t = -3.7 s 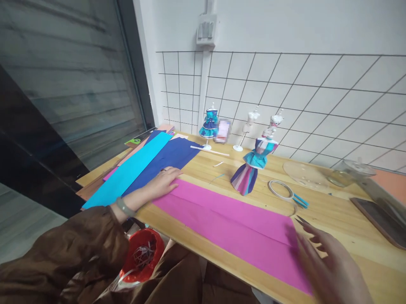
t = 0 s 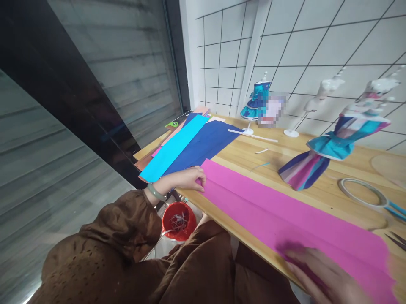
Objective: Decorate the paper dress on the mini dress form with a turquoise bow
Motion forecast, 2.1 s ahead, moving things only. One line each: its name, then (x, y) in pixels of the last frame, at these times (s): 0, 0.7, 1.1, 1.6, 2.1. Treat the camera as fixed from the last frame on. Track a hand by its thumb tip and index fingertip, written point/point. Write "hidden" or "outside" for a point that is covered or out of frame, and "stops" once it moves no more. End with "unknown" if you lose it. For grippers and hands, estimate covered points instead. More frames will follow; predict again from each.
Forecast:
magenta crepe paper sheet: (276, 221) (276, 222) (269, 210) (270, 204) (269, 204)
left hand: (204, 193)/(204, 187) (201, 194)/(199, 193) (201, 195)/(200, 195) (202, 193)/(202, 192) (199, 194)/(207, 189)
right hand: (286, 265)/(277, 249) (245, 214)/(246, 205) (258, 201)/(258, 189) (259, 223)/(256, 209) (284, 259)/(277, 244)

